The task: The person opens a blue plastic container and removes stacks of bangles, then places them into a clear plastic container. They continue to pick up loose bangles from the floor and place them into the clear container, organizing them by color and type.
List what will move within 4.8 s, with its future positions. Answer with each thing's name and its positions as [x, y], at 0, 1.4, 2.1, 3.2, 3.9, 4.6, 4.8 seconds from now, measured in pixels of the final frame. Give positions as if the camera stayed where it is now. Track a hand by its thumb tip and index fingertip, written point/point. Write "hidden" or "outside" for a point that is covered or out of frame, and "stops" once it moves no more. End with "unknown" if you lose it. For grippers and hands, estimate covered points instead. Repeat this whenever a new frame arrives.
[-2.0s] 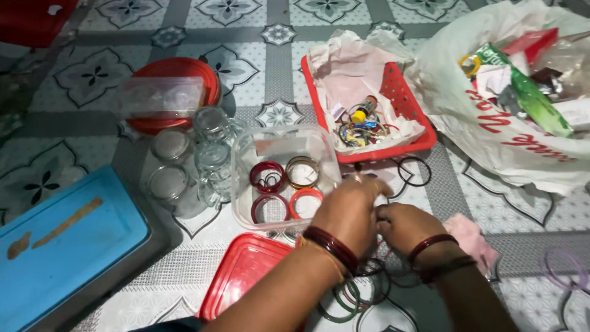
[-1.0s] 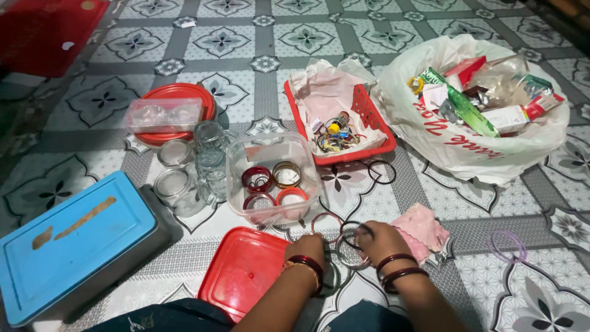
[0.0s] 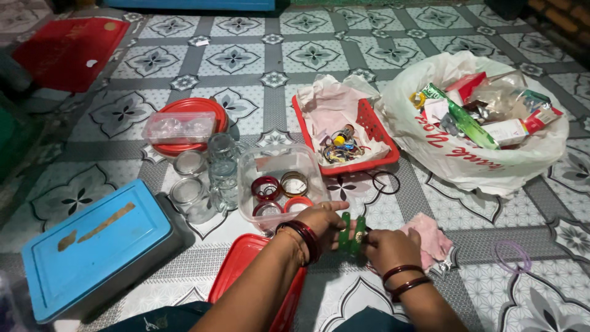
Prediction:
green bangles: [352, 234] [277, 165] [262, 179] stops
thin red and gold bangles: hidden hidden hidden [372, 259] [368, 239] [356, 228] [358, 230]
left hand: [343, 224]/[349, 205] [282, 179]/[288, 180] [265, 193]/[269, 190] [355, 239]/[360, 227] [340, 234]/[331, 212] [352, 224]/[340, 216] [352, 226]/[341, 216]
right hand: [364, 248]/[367, 245] [313, 230]/[308, 199] [314, 225]/[308, 201] [363, 245]/[362, 228] [362, 233]/[367, 235] [363, 235]/[360, 234] [362, 237]/[359, 236]

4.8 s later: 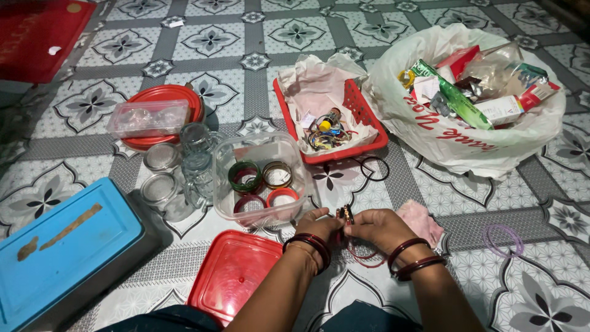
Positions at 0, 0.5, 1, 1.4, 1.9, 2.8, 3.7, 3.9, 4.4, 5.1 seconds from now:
thin red and gold bangles: [347, 221] [344, 231] [336, 214] [335, 219] [335, 222] [329, 180] [292, 174] [267, 164] [269, 183] [275, 187]
black bangle: hidden [352, 224] [353, 210] [372, 212] stops
black bangle: hidden [331, 231] [339, 241] [331, 240] stops
left hand: [340, 219]/[328, 208] [330, 235]/[327, 220] [342, 216]/[330, 203] [339, 219]/[328, 205] [338, 218]/[329, 206] [328, 187]/[319, 169] [292, 169]/[291, 150] [275, 167]/[277, 151] [268, 195]/[271, 184] [281, 209]/[279, 201]
right hand: [349, 231]/[346, 230] [353, 241]/[359, 242] [357, 227]/[360, 230] [375, 223]/[374, 213] [363, 249]/[365, 246] [334, 201]/[330, 192] [315, 192]/[312, 181] [312, 200]/[312, 175] [297, 216]/[289, 193] [294, 217]/[288, 197]

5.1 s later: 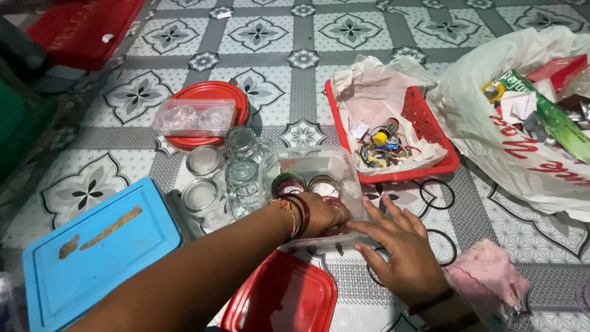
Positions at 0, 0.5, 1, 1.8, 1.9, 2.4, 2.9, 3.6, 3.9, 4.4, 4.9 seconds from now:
left hand: [338, 233]/[334, 223] [332, 235]/[336, 228] [325, 225]/[337, 214] [290, 239]/[298, 236] [288, 240]/[297, 237] [297, 242]/[299, 239] [293, 240]/[297, 238] [304, 220]/[307, 215] [323, 208]/[339, 187] [335, 204]/[345, 180] [411, 257]/[422, 226]
right hand: [358, 249]/[351, 225] [358, 249]/[352, 224] [358, 248]/[353, 224] [361, 247]/[354, 224] [360, 247]/[355, 225] [360, 246]/[354, 224] [360, 244]/[354, 223] [359, 244]/[354, 223] [359, 245]/[353, 224] [366, 243]/[359, 214] [426, 238]/[426, 239]

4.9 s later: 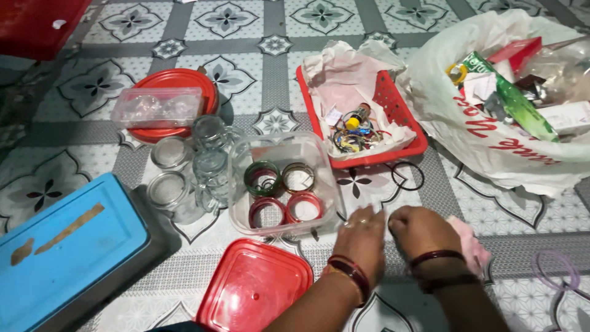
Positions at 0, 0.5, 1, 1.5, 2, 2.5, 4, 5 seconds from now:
black bangle: [407, 175] [407, 175] [410, 172] [411, 191] [400, 212] [384, 237] [378, 242] [398, 226]
black bangle: [401, 222] [403, 217] [415, 180] [414, 193] [404, 214] [392, 241] [386, 246] [407, 223]
black bangle: [357, 255] [357, 255] [357, 255] [358, 246] [357, 239] [373, 232] [367, 238] [385, 227]
left hand: [377, 242]/[388, 212] [361, 243]/[354, 223] [347, 243]/[351, 225] [350, 238]/[350, 221] [357, 230]/[349, 210] [375, 217]/[371, 198] [388, 235]/[388, 227] [394, 238]/[396, 225]
right hand: [393, 223]/[393, 224] [400, 217]/[407, 229] [404, 194]/[408, 187] [397, 207]/[398, 198] [407, 231]/[416, 213] [405, 244]/[414, 215] [399, 226]/[387, 214] [397, 218]/[386, 210]

